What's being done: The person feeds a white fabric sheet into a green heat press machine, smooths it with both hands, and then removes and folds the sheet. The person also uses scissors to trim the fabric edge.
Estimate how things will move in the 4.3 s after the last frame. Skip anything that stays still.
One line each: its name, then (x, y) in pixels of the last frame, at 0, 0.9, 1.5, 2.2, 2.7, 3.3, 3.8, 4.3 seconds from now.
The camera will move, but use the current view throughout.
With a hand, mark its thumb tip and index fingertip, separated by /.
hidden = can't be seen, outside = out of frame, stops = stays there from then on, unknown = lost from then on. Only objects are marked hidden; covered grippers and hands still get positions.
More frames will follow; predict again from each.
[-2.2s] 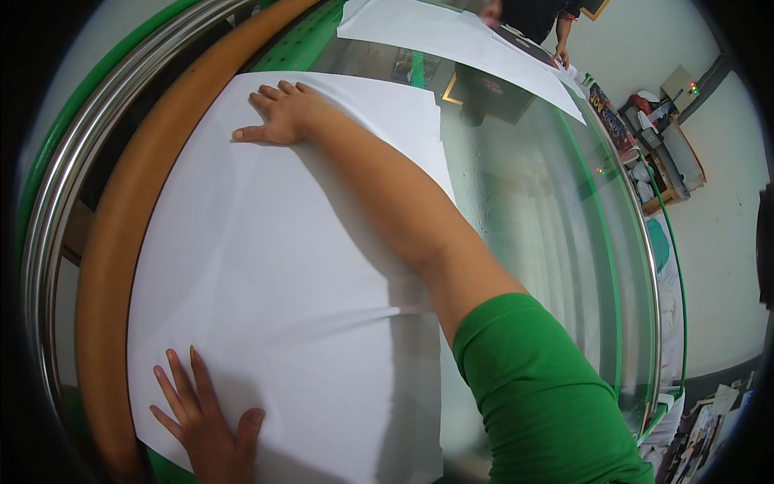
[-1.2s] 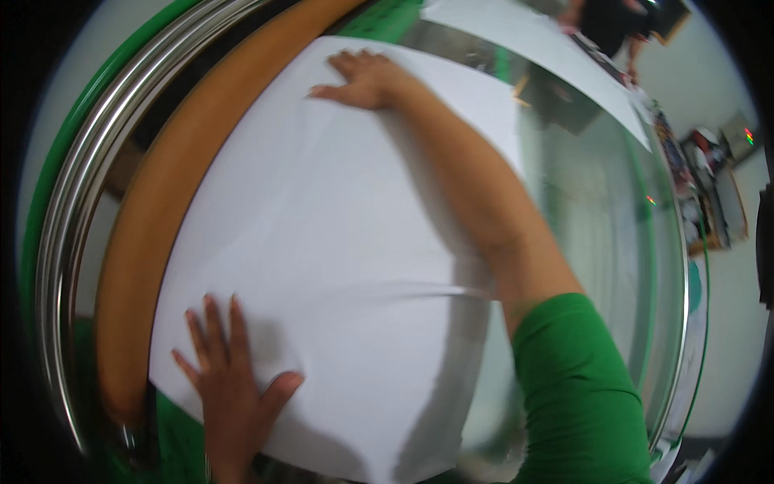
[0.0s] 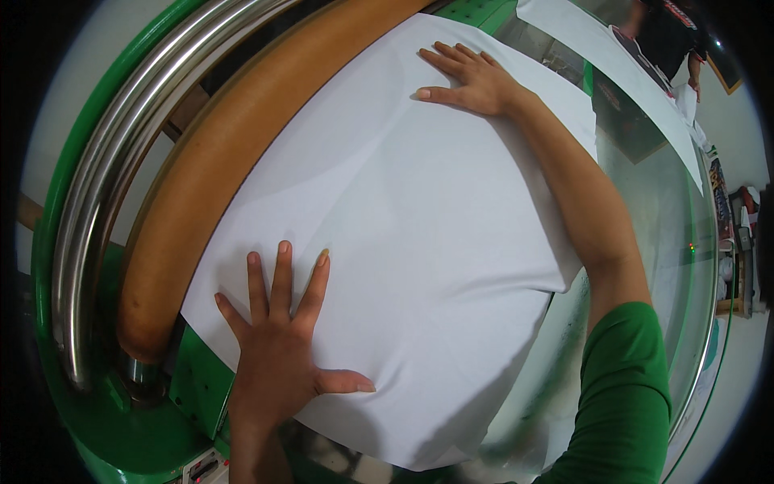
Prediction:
large white fabric sheet: (393, 224) (425, 209) (425, 199) (431, 204) (426, 198) (402, 200) stops
left hand: (370, 398)/(310, 262) (360, 390)/(282, 259) (354, 382)/(276, 257) (328, 362)/(298, 254) (331, 367)/(297, 257) (365, 383)/(285, 263) stops

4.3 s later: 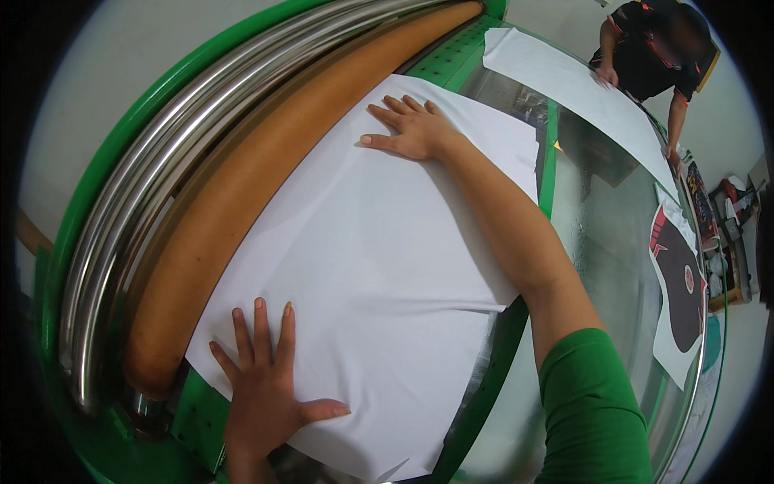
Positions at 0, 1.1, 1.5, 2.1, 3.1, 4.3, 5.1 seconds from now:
large white fabric sheet: (373, 260) (376, 261) (377, 260) (375, 255) (368, 255) (368, 240) (366, 226)
left hand: (349, 417)/(276, 316) (350, 415)/(278, 313) (361, 420)/(279, 314) (337, 389)/(276, 302) (357, 251)/(298, 217) (376, 238)/(316, 214) (406, 269)/(333, 235)
right hand: (361, 145)/(375, 107) (359, 143)/(372, 107) (357, 144)/(375, 101) (353, 146)/(382, 102) (352, 137)/(378, 102) (355, 136)/(390, 97) (370, 128)/(396, 101)

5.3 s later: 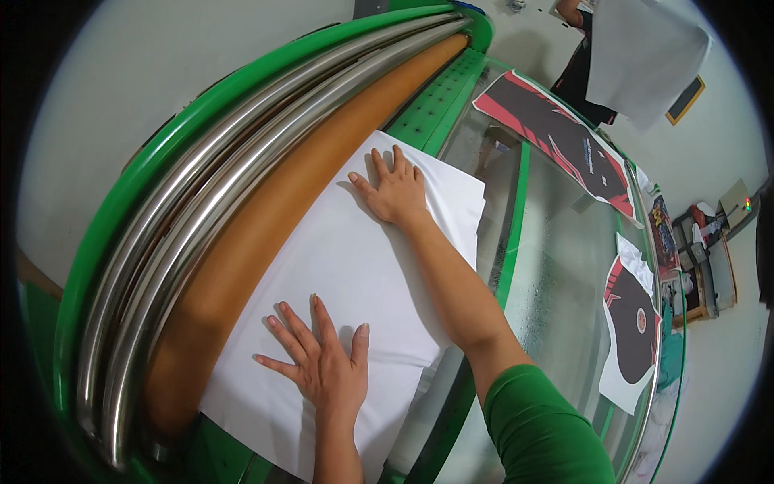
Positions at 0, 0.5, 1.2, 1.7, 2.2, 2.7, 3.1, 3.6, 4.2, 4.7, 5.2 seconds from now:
large white fabric sheet: (341, 284) (340, 288) (334, 282) (337, 281) (339, 284) (333, 278) (350, 281) (340, 275) (348, 275) (334, 269) (334, 269)
black and red printed transfer paper: (630, 329) (630, 329) (630, 329) (630, 329) (630, 329) (630, 329) (630, 329) (630, 329) (630, 329) (632, 333) (564, 372)
right hand: (352, 177)/(377, 151) (353, 178)/(381, 153) (350, 175)/(378, 152) (354, 167)/(378, 149) (366, 165)/(386, 147) (358, 168)/(383, 147) (403, 193)/(429, 167) (405, 241)/(427, 196) (393, 283)/(418, 230) (607, 321)/(623, 313) (540, 432)/(554, 392)

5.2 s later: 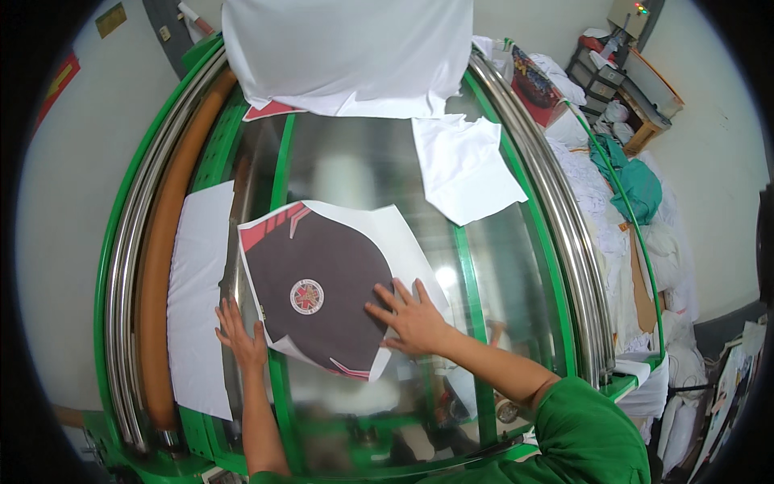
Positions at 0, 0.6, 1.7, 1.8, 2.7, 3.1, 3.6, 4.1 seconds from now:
black and red printed transfer paper: (336, 290) (331, 290) (419, 403) stops
smaller white fabric sheet: (466, 166) (460, 175) outside outside (646, 482) hidden hidden outside
left hand: (260, 319)/(232, 299) (264, 325)/(246, 303) (431, 409)/(407, 352) (498, 447)/(502, 393) (650, 413)/(639, 414) unknown
right hand: (385, 347)/(372, 306) (451, 235)/(458, 229) (710, 428)/(700, 424) (703, 441)/(693, 437) outside/(672, 475) unknown

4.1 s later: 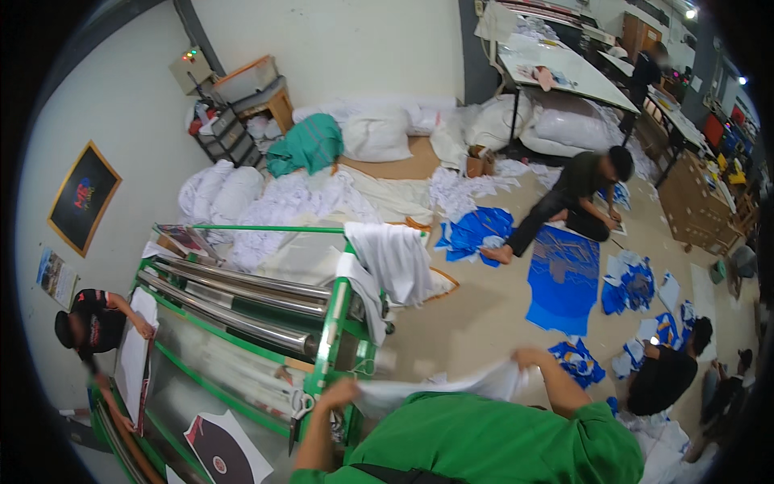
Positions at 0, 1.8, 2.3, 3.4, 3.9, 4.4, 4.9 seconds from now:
smaller white fabric sheet: (441, 387) outside outside (209, 456) (226, 448) (229, 435) (239, 434)
right hand: (518, 351)/(518, 351) (86, 324)/(94, 321) (97, 383)/(100, 380) (173, 355)/(174, 354) (210, 360)/(208, 359) (237, 347)/(234, 345) (320, 402)/(310, 407)

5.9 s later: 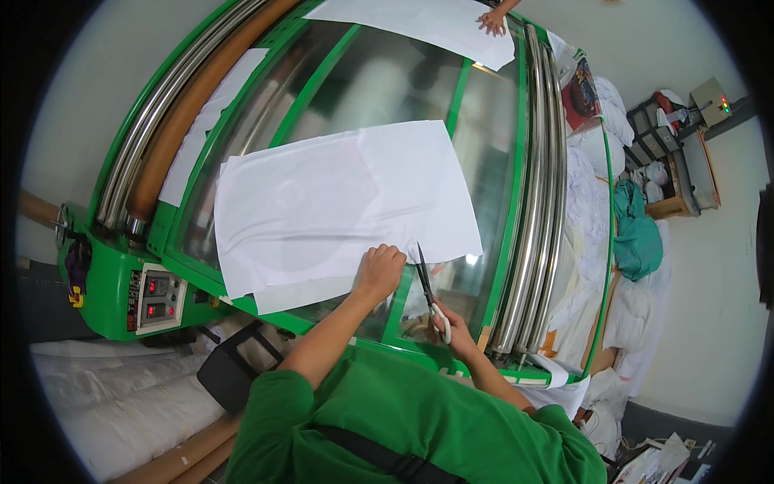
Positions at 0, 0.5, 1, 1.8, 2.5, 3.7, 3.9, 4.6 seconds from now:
black and red printed transfer paper: (302, 294) (302, 294) (302, 294) (302, 294) (302, 294) (285, 286) (283, 294) (368, 284)
smaller white fabric sheet: (345, 203) (340, 205) (321, 213) (313, 210) (302, 212) (313, 209) (308, 215) (322, 215)
white-handled scissors: (431, 299) (422, 276) (416, 231) (402, 167) (460, 291) (442, 311) stops
white fabric offcut strip: hidden hidden hidden (440, 183) (450, 238) (400, 423) (400, 423) hidden
left hand: (402, 267)/(401, 263) (400, 269)/(400, 266) (404, 269)/(403, 266) (409, 266)/(408, 265) (339, 248)/(334, 241) (234, 154)/(228, 150) (235, 160)/(233, 151) (237, 208)/(238, 198)
right hand: (432, 317)/(432, 298) (418, 292)/(421, 276) (418, 244)/(413, 246) (400, 168)/(403, 179) (475, 256)/(445, 264) (308, 282)/(337, 263) (285, 288)/(314, 265) (313, 280)/(371, 256)

